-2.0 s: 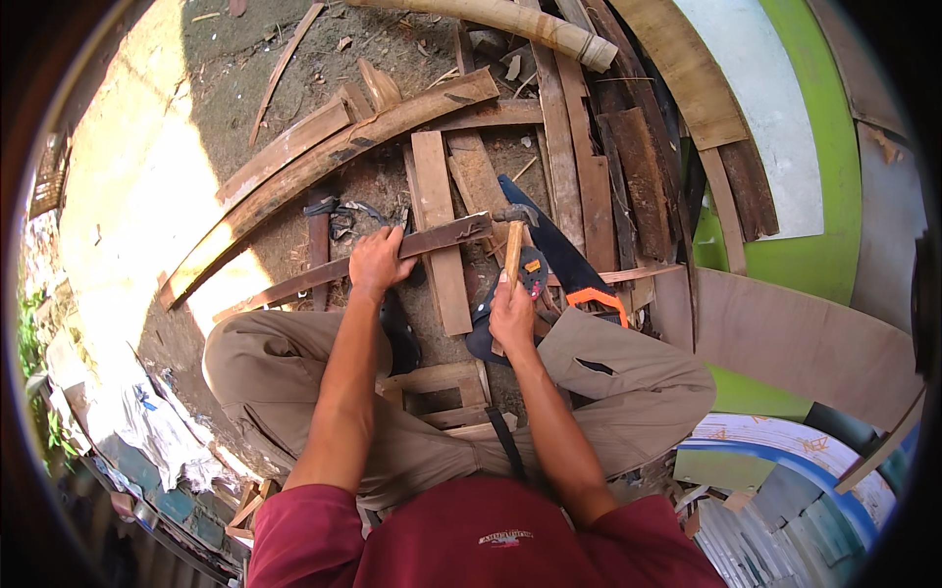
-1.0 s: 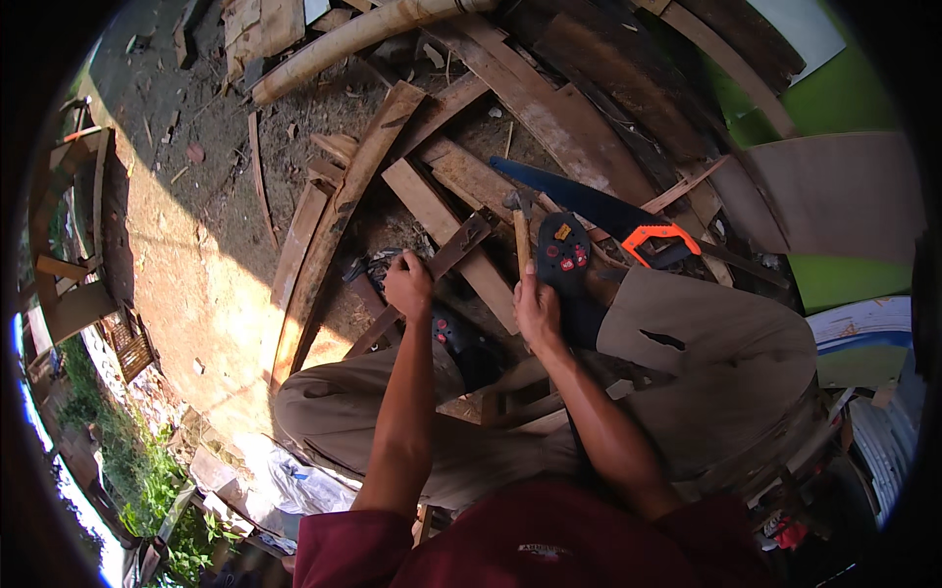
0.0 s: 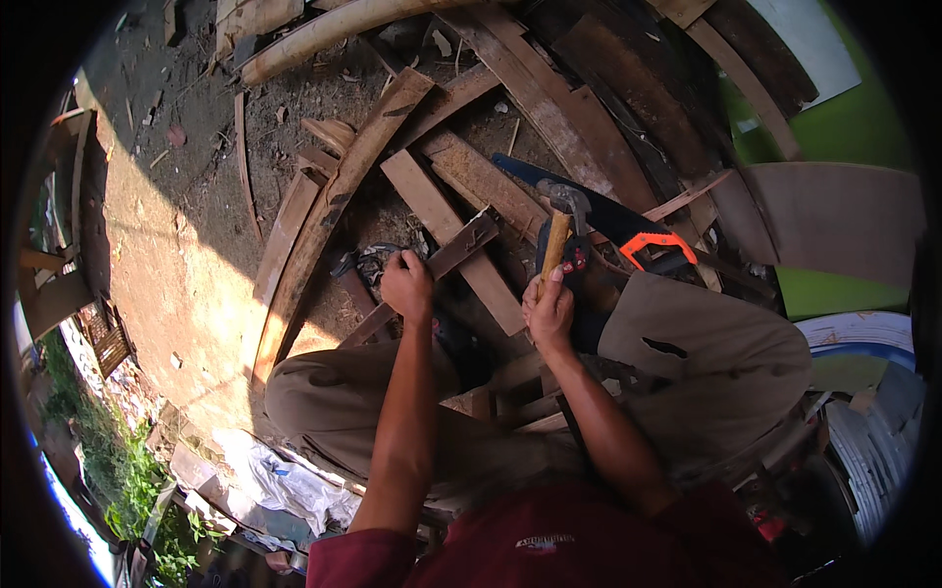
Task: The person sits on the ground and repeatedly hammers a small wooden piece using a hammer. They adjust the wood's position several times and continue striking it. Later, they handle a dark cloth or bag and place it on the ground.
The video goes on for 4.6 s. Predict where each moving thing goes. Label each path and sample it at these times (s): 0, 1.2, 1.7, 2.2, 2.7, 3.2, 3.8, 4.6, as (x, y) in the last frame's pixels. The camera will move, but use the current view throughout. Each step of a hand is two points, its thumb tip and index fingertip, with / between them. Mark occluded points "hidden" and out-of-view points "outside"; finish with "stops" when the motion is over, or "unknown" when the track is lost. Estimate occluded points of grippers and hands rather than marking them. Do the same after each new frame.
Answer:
claw hammer with wooden handle: (555, 244) (559, 235) (522, 253) (543, 258) (559, 264) (540, 268) (510, 258) (510, 244)
long dark wooden beam with nails: (405, 293) (410, 287) (409, 288) (403, 286) (396, 284) (401, 284) (397, 290) (384, 283)
left hand: (405, 251)/(404, 256) (409, 245)/(406, 250) (409, 248)/(407, 252) (446, 250)/(421, 247) (433, 223)/(424, 231) (424, 221)/(420, 237) (411, 237)/(413, 250) (401, 228)/(398, 250)
right hand: (548, 271)/(531, 305) (548, 260)/(537, 295) (530, 269)/(530, 306) (544, 268)/(533, 302) (559, 301)/(541, 328) (539, 304)/(534, 328) (511, 288)/(505, 305) (517, 276)/(513, 304)

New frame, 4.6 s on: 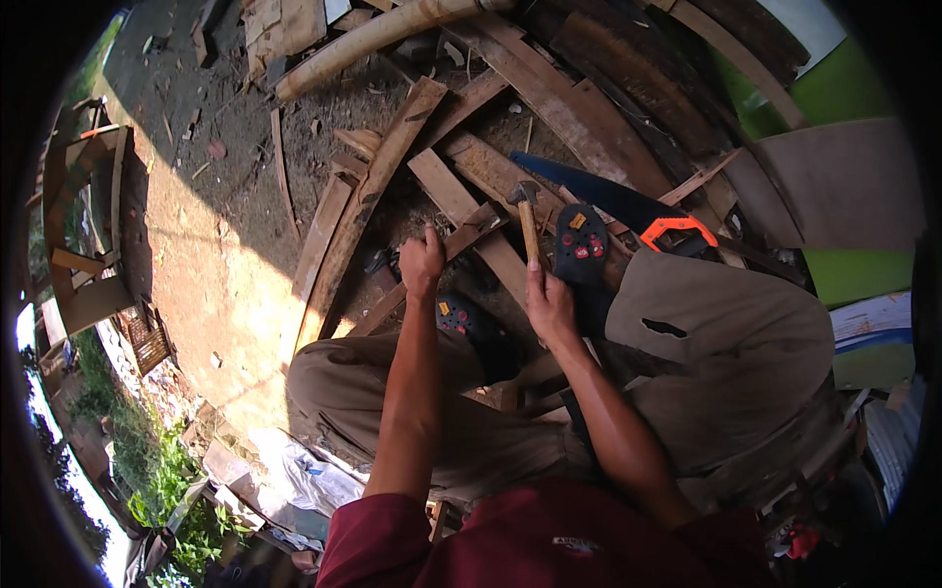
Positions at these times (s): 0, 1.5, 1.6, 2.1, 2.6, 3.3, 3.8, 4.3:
claw hammer with wooden handle: (528, 232) (556, 224) (543, 241) (533, 230) (566, 214) (530, 233) (572, 208) (562, 240)
right hand: (535, 262)/(534, 292) (552, 257)/(538, 300) (546, 259)/(539, 302) (540, 255)/(540, 297) (559, 244)/(548, 284) (543, 251)/(543, 293) (562, 239)/(548, 280) (575, 245)/(557, 281)

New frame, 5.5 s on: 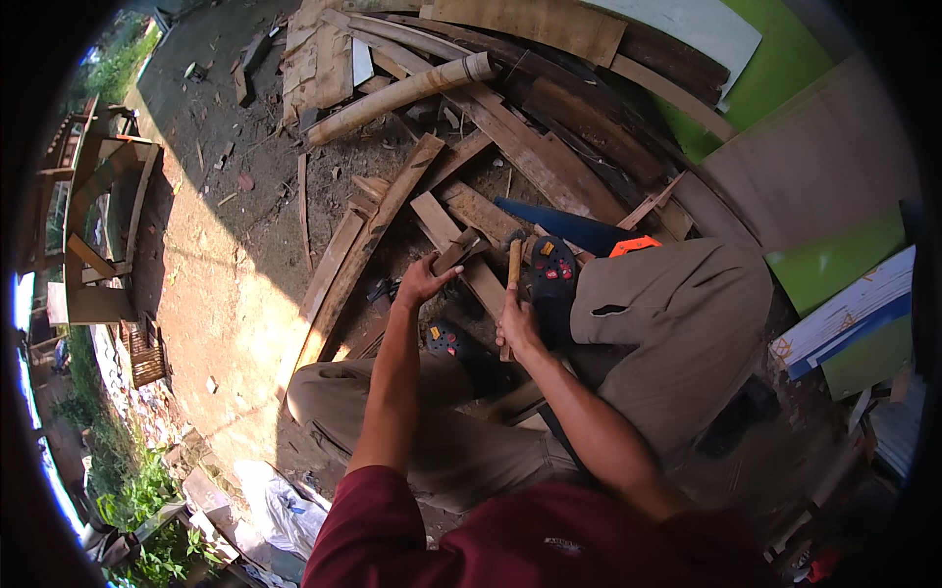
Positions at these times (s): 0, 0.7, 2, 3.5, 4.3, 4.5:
claw hammer with wooden handle: (514, 269) (388, 299) (497, 284) (567, 223) (587, 190) (561, 214)
long dark wooden beam with nails: (418, 279) (288, 349) (364, 291) (395, 308) (391, 306) (323, 332)
left hand: (457, 267)/(441, 263) (246, 309)/(287, 294) (292, 245)/(365, 234) (401, 317)/(384, 285) (335, 329)/(348, 308) (262, 364)/(277, 337)
right hand: (513, 280)/(505, 312) (368, 349)/(396, 351) (389, 330)/(426, 306) (465, 263)/(508, 244) (492, 219)/(527, 209) (513, 206)/(510, 218)

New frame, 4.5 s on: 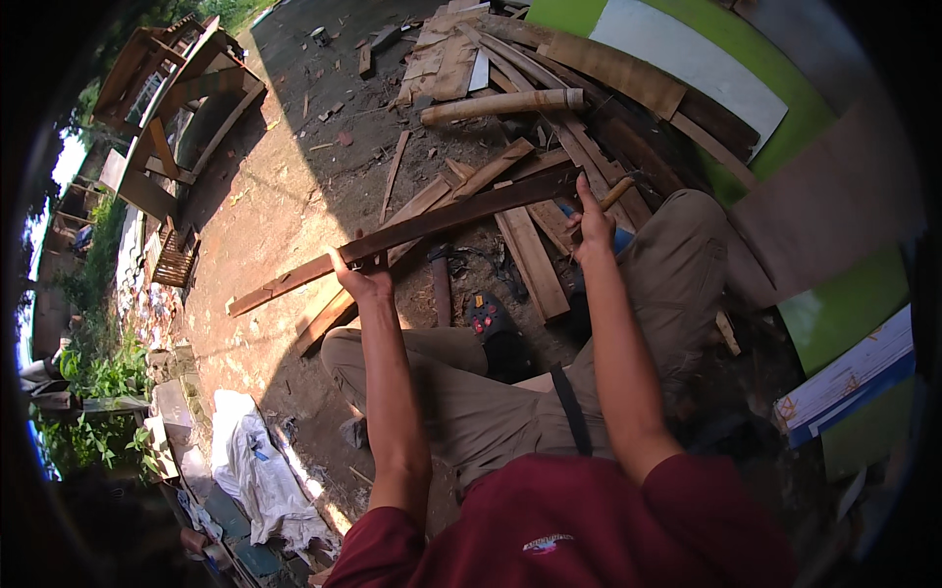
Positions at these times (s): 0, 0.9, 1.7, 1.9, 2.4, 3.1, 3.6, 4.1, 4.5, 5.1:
claw hammer with wooden handle: (612, 196) (579, 237) (553, 255) (557, 248) (555, 271) (559, 264) (554, 260) (561, 251) (544, 263) (552, 260)
long dark wooden beam with nails: (400, 234) (421, 137) (439, 143) (438, 161) (446, 159) (420, 173) (389, 208) (371, 215) (375, 205) (400, 173)
left hand: (327, 248)/(346, 239) (472, 142)/(437, 139) (478, 142)/(444, 136) (471, 159)/(443, 153) (482, 160)/(455, 154) (456, 167)/(432, 166) (425, 195)/(406, 200) (396, 197)/(379, 203) (391, 185)/(364, 192) (423, 165)/(397, 170)
right hand: (581, 177)/(574, 196) (562, 242)/(563, 253) (560, 279)/(568, 281) (558, 276)/(566, 276) (566, 287)/(574, 285) (566, 286)/(575, 284) (562, 288)/(572, 282) (567, 278)/(574, 281) (555, 288)/(567, 287) (560, 281)/(570, 282)

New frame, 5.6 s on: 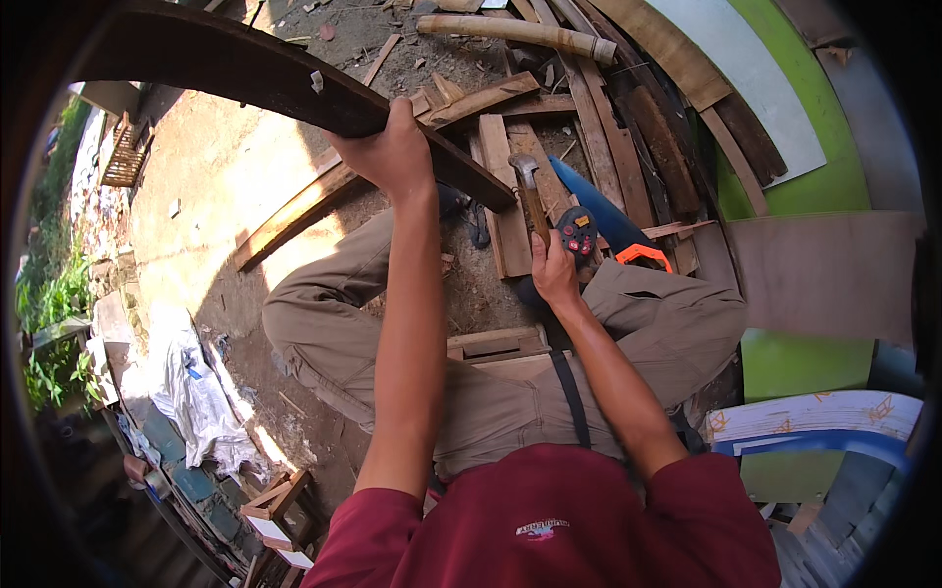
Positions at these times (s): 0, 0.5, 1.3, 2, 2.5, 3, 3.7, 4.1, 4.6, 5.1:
claw hammer with wooden handle: (536, 210) (530, 207) (540, 225) (549, 221) (563, 208) (558, 198) (586, 207) (559, 212) (548, 211) (574, 203)
long dark wooden beam with nails: (361, 115) (350, 115) (355, 133) (317, 173) (306, 196) (305, 203) (317, 210) (343, 222) stops
left hand: (402, 97)/(360, 97) (381, 102)/(348, 102) (392, 118)/(356, 119) (341, 149)/(311, 154) (325, 170)/(296, 175) (326, 179)/(295, 185) (299, 203)/(294, 196) (319, 218)/(314, 216) (322, 213)/(317, 213) (326, 208)/(319, 207)
right hand: (534, 241)/(542, 241) (534, 237)/(546, 240) (543, 251)/(556, 251) (549, 245)/(561, 248) (559, 237)/(568, 236) (557, 228)/(562, 232) (578, 233)/(576, 243) (559, 239)/(565, 241) (550, 238)/(557, 241) (568, 224)/(573, 229)

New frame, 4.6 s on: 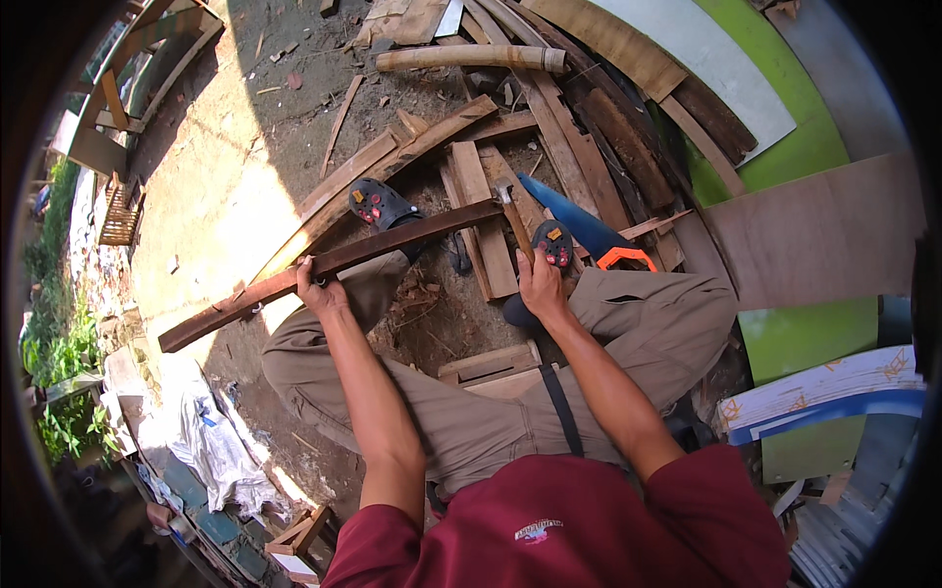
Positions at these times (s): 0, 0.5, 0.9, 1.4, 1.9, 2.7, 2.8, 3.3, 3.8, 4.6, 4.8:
claw hammer with wooden handle: (518, 229) (545, 217) (541, 212) (530, 226) (536, 217) (527, 222) (518, 231) (532, 214) (520, 221) (532, 216) (524, 227)
right hand: (523, 256)/(532, 257) (541, 239)/(548, 243) (535, 242)/(543, 244) (529, 251)/(538, 256) (536, 245)/(540, 251) (527, 254)/(534, 263) (518, 254)/(527, 263) (525, 237)/(531, 247) (521, 246)/(528, 254) stops

